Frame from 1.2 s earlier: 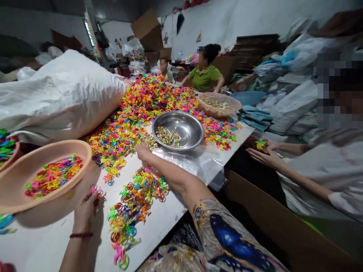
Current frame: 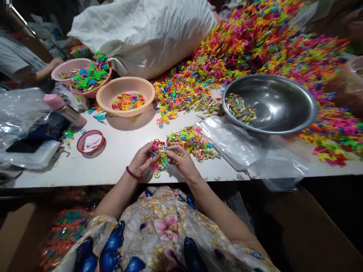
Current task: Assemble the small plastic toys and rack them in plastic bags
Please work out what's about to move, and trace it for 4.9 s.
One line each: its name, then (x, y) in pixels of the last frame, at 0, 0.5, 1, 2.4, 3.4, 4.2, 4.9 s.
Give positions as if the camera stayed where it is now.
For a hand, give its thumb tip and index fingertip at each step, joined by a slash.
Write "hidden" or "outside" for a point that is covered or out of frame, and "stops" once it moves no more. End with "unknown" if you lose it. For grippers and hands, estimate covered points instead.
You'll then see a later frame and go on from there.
pink plastic toy bicycle: (155, 149) (158, 161) (156, 154) (157, 158) (159, 158) (162, 154) hidden
small patterned stick: (167, 150) hidden hidden (164, 158) (166, 160) (168, 157) hidden
left hand: (154, 141)/(158, 145) (163, 162)/(162, 160) (151, 148)/(154, 149) (156, 149)/(156, 155) (157, 149)/(156, 156) (164, 145)/(162, 153) unknown

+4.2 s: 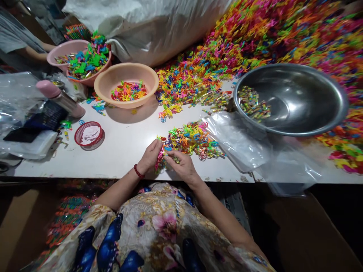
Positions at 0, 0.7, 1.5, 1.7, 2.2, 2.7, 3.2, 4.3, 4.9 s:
yellow plastic toy bicycle: hidden hidden (153, 129) (158, 137) (168, 135) (141, 124) (161, 142) (167, 144) (166, 145)
small patterned stick: hidden hidden (168, 145) hidden hidden hidden hidden (173, 149) (173, 151)
right hand: (165, 156)/(162, 155) (188, 145)/(182, 149) (167, 147)/(166, 150) (159, 148)/(162, 151) (161, 149)/(166, 156) (161, 147)/(164, 153) (159, 148)/(159, 150) (170, 148)/(169, 147) (168, 153)/(165, 148)

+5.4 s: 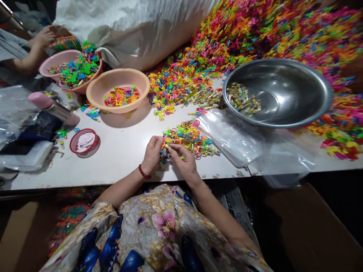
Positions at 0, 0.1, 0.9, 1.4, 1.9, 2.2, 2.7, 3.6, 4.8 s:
yellow plastic toy bicycle: (167, 142) (168, 143) (169, 144) (191, 143) hidden hidden hidden hidden hidden
lime green plastic toy bicycle: hidden hidden hidden (159, 108) (149, 126) (157, 140) (167, 141) (169, 143) hidden
small patterned stick: hidden hidden hidden hidden (176, 143) (168, 141) (175, 144) (175, 148) hidden
left hand: (165, 136)/(163, 142) (165, 137)/(164, 143) (167, 136)/(164, 144) (168, 117)/(163, 113) (151, 117)/(147, 121) (157, 130)/(155, 135) (165, 136)/(162, 141) (167, 137)/(164, 142) (154, 119)/(152, 117)
right hand: (170, 149)/(167, 145) (171, 148)/(169, 145) (169, 153)/(164, 148) (188, 143)/(188, 138) (176, 144)/(177, 143) (169, 143)/(167, 141) (173, 145)/(172, 144) (173, 150)/(171, 146) (204, 121)/(200, 120)

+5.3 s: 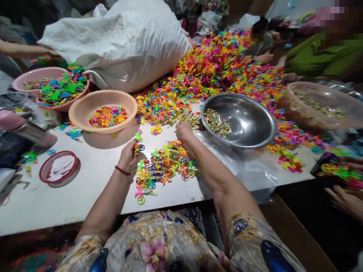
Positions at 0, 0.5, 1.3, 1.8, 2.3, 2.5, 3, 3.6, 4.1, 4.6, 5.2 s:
dark blue plastic toy bicycle: (138, 147) (135, 148) (138, 148) (136, 147) (139, 150) (143, 153) (146, 157) (156, 172) (151, 170) (153, 177) (154, 180)
small patterned stick: hidden hidden hidden (178, 123) (157, 146) (154, 153) (155, 159) (163, 170) (159, 167) (161, 172) (161, 176)
left hand: (136, 138)/(137, 142) (136, 142)/(135, 145) (141, 144)/(141, 145) (137, 142)/(138, 146) (140, 142)/(139, 146) (143, 145)/(144, 150) (146, 152)/(145, 154) (153, 166)/(152, 164) (152, 162)/(145, 157) (155, 162)/(151, 165) (155, 161)/(151, 166)
right hand: (175, 130)/(175, 129) (176, 144)/(176, 143) (185, 130)/(185, 127) (176, 122)/(178, 119) (156, 150)/(157, 143) (151, 154)/(151, 152) (153, 162)/(152, 158) (160, 172)/(160, 172) (158, 170)/(156, 168) (158, 172)/(155, 175) (156, 177)/(154, 174)

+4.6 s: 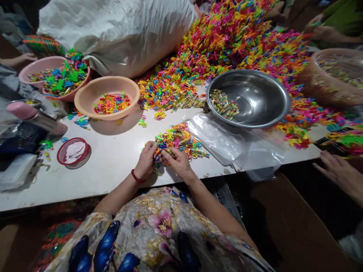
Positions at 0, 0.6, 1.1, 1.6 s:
dark blue plastic toy bicycle: (158, 155) (159, 158) (179, 137) hidden
green plastic toy bicycle: (142, 122) (142, 122) (142, 122) (146, 128)
left hand: (160, 143)/(157, 147) (159, 142)/(156, 148) (151, 125)/(150, 131) (150, 128)/(143, 128)
right hand: (163, 152)/(161, 155) (161, 157)/(160, 154) (177, 145)/(174, 139) (170, 150)/(167, 151)

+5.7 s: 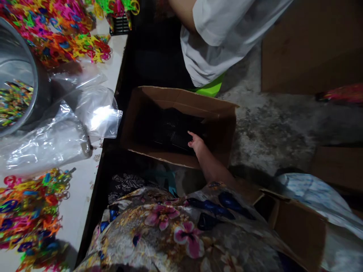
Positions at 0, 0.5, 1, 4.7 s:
black plastic rack: (175, 132) (173, 131) (169, 139) hidden
right hand: (186, 131)/(186, 135) (184, 127)/(185, 129) (185, 145)/(183, 144) (74, 263)/outside

